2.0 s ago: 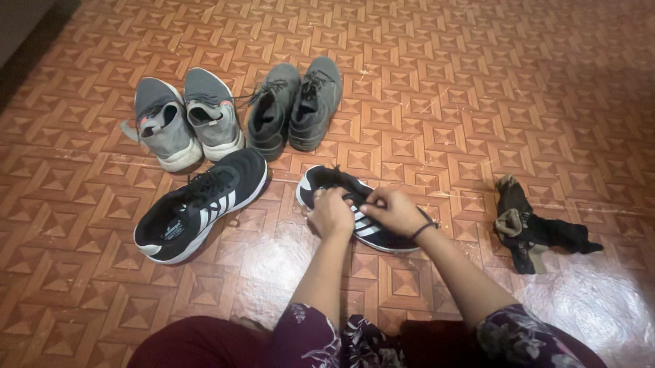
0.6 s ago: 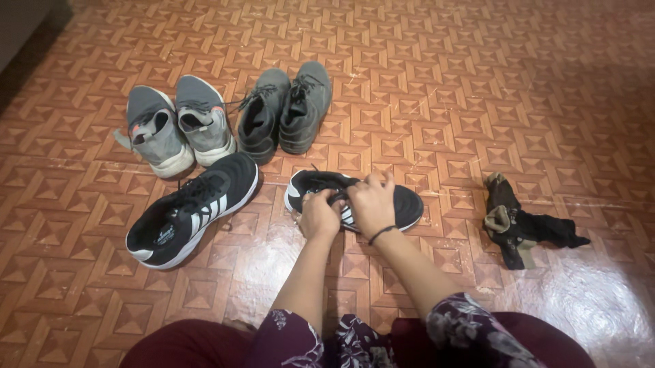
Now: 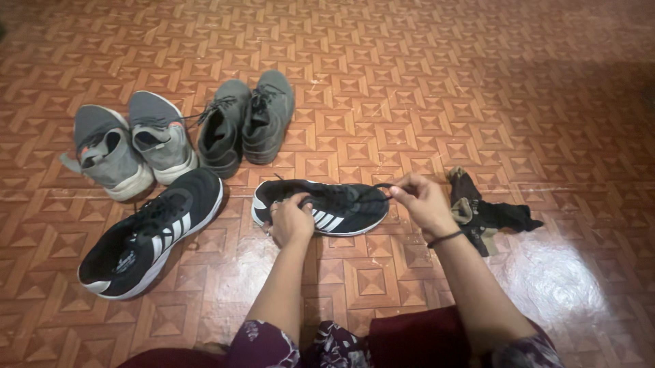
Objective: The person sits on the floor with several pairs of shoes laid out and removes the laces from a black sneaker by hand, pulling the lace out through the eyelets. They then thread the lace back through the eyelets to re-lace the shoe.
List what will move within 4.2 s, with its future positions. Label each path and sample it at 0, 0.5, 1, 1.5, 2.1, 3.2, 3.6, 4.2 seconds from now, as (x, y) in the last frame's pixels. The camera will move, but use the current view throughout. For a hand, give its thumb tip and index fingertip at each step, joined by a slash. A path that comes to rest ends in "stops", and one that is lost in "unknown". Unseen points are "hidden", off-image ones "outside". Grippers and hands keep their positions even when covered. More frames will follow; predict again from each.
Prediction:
black shoelace: (358, 191) (343, 204) (339, 219) (332, 216) (331, 213) (333, 208) (333, 165) (317, 185)
left hand: (311, 207)/(307, 199) (315, 200)/(307, 190) (310, 196)/(301, 180) (308, 199)/(297, 176) (304, 200)/(292, 176) (304, 209)/(285, 175) (305, 205)/(285, 174) (312, 202)/(310, 175)
right hand: (394, 191)/(394, 191) (360, 207)/(361, 203) (335, 194)/(337, 187) (330, 174)/(336, 172) (343, 171)/(342, 174) (340, 189)/(341, 190) (347, 117)/(339, 120) (294, 156)/(265, 139)

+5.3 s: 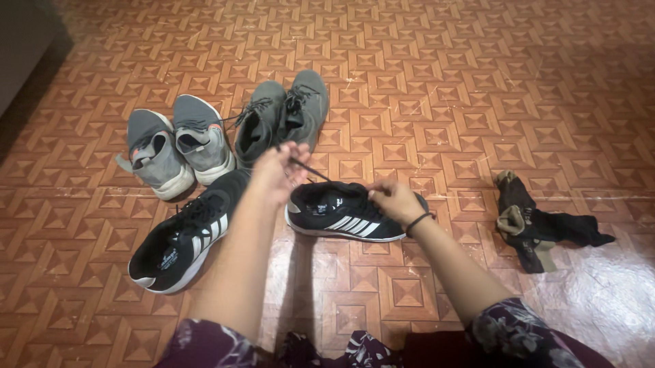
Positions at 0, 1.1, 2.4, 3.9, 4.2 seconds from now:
black shoelace: (336, 185) (354, 205) (335, 189) (350, 215) (354, 229)
left hand: (285, 148)/(294, 147) (348, 231)/(343, 212) (326, 157)/(326, 157) (305, 144)/(300, 144) (347, 196)/(337, 181)
right hand: (371, 193)/(368, 191) (364, 190)/(369, 182) (377, 209)/(368, 204) (349, 196)/(353, 188) (356, 179)/(362, 180)

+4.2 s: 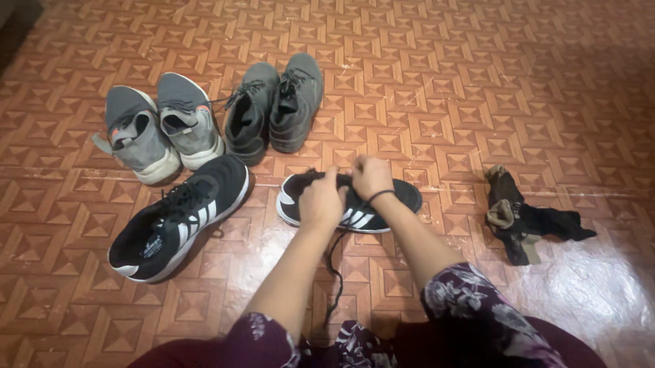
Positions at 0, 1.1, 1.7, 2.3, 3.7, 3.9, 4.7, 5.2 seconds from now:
black shoelace: (348, 220) (350, 215) (355, 201) (357, 214) (354, 215) (368, 200) (369, 201) (368, 214)
left hand: (343, 186)/(333, 170) (339, 193)/(315, 171) (339, 194)/(324, 171) (340, 191)/(329, 171) (337, 186)/(335, 174) (340, 189)/(329, 169) (343, 186)/(339, 187) (293, 158)/(297, 155)
right hand: (351, 169)/(357, 170) (355, 181)/(361, 184) (408, 162)/(399, 166) (350, 183)/(351, 184) (380, 144)/(376, 151) (468, 138)/(467, 139) (443, 220)/(434, 221) (368, 190)/(374, 185)

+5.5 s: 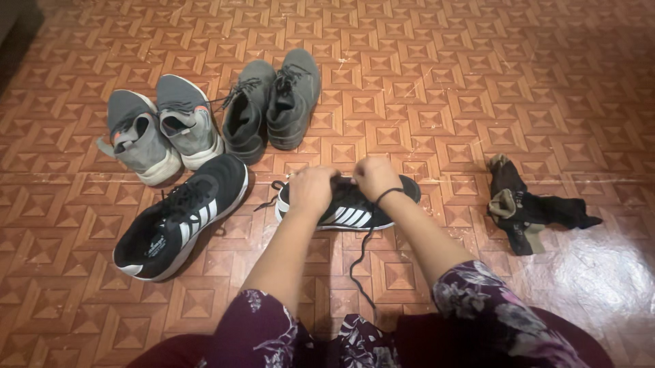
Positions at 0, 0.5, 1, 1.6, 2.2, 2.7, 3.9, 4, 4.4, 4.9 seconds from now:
right hand: (355, 175)/(357, 175) (355, 178)/(360, 180) (348, 184)/(358, 171) (352, 180)/(361, 168) (366, 164)/(365, 167) (368, 162)/(366, 165) (352, 171)/(355, 170) (355, 168)/(357, 167) (368, 162)/(365, 160) (352, 174)/(357, 173)

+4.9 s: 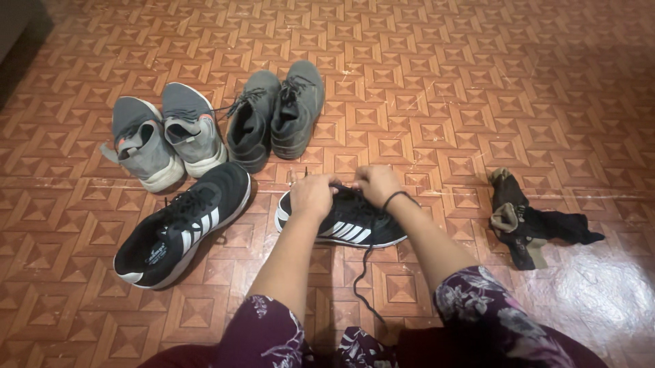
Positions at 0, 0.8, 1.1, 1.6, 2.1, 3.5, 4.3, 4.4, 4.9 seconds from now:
black shoelace: (366, 214) (365, 211) (365, 210) (369, 211) (363, 207) (370, 212) (365, 203) (363, 201) (356, 203)
left hand: (337, 188)/(339, 185) (338, 191)/(342, 185) (338, 189)/(340, 182) (338, 190)/(342, 185) (340, 188)/(341, 184) (362, 214)/(360, 202) (315, 169)/(308, 167) (341, 208)/(332, 205) (343, 218)/(338, 210)
right hand: (355, 184)/(360, 182) (351, 184)/(358, 181) (375, 162)/(371, 168) (351, 181)/(359, 181) (373, 166)/(368, 171) (371, 220)/(378, 221) (389, 213)/(390, 217) (382, 219)/(384, 222) (351, 222)/(355, 211)

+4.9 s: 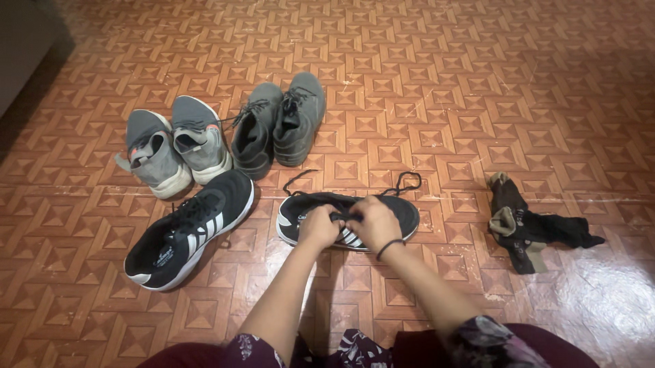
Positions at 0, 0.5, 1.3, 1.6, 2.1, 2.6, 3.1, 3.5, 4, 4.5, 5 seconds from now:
black shoelace: (355, 208) (359, 209) (360, 209) (360, 206) (379, 198) (367, 194) (404, 197) (393, 196) (357, 185) (353, 200) (354, 200)
left hand: (342, 222)/(338, 214) (341, 221)/(337, 214) (344, 218)/(339, 211) (348, 222)/(340, 216) (346, 215)/(340, 210) (346, 215)/(340, 208) (344, 214)/(339, 207) (347, 217)/(341, 208) (340, 166)/(340, 169) (283, 187)/(261, 170) (337, 196)/(340, 193)
right hand: (350, 225)/(354, 215) (361, 219)/(360, 221) (355, 228)/(357, 214) (360, 223)/(358, 221) (413, 195)/(420, 186) (358, 216)/(358, 218) (488, 182)/(484, 185) (459, 160)/(455, 169) (334, 115)/(328, 108) (364, 196)/(365, 194) (364, 195)/(365, 199)

